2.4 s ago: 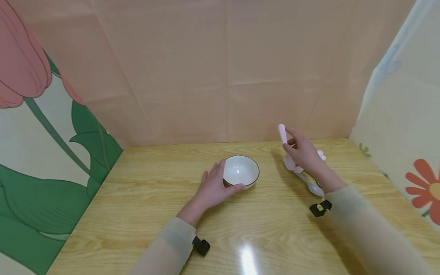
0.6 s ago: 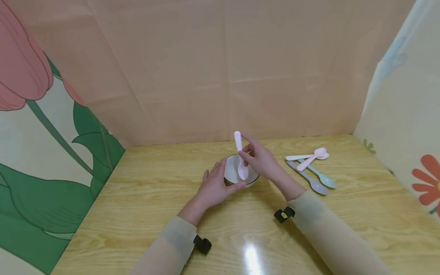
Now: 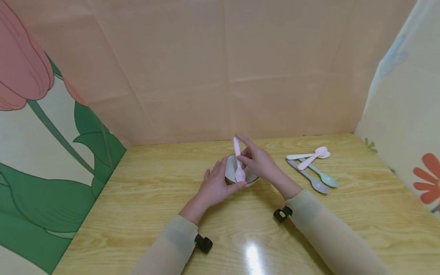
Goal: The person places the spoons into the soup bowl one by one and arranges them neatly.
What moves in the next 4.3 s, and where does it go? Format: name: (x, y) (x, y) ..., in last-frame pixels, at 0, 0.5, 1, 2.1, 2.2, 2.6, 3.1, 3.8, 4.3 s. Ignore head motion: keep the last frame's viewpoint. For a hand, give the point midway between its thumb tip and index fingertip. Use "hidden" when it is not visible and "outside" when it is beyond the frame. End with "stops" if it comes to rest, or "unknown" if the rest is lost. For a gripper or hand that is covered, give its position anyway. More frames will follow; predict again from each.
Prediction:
right hand: (245, 146) (243, 149) (241, 153) (247, 147) (250, 146) (262, 144) (282, 143) (303, 145) (314, 148)

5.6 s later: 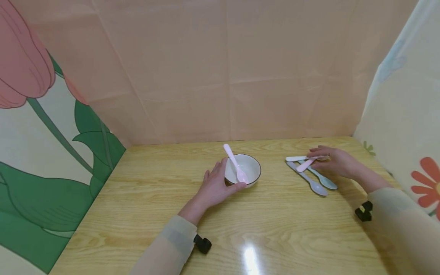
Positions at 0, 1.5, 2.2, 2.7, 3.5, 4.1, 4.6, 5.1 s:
pink plastic spoon: (311, 160) (311, 164) (307, 159) (296, 151) (279, 147) (264, 147) (253, 149) (246, 155)
right hand: (317, 162) (319, 165) (312, 158) (303, 153) (285, 141) (270, 140) (259, 142) (252, 149)

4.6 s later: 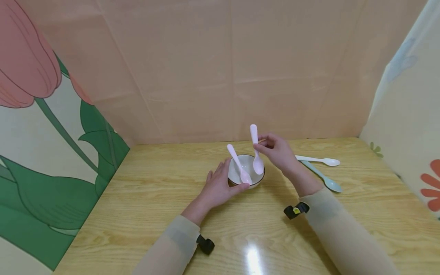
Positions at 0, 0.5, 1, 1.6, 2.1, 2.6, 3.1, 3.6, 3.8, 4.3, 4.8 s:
pink plastic spoon: (256, 149) (249, 155) (246, 160) (244, 162) stops
right hand: (263, 143) (256, 149) (252, 154) (251, 156) (251, 157) (252, 158) (251, 159) (251, 161) (251, 160) (258, 152) (276, 144)

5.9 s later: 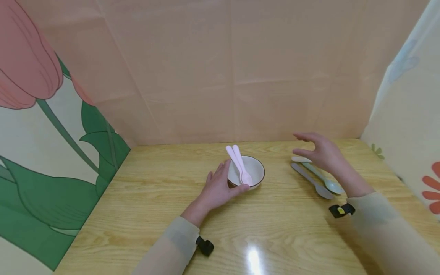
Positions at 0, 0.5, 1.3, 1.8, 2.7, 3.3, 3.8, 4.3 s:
white plastic spoon: (307, 160) (307, 160) (307, 160) (307, 160) (315, 163) (318, 164) (319, 159) (311, 153)
right hand: (302, 143) (312, 145) (318, 154) (318, 157) (319, 159) (319, 159) (320, 152) (314, 145)

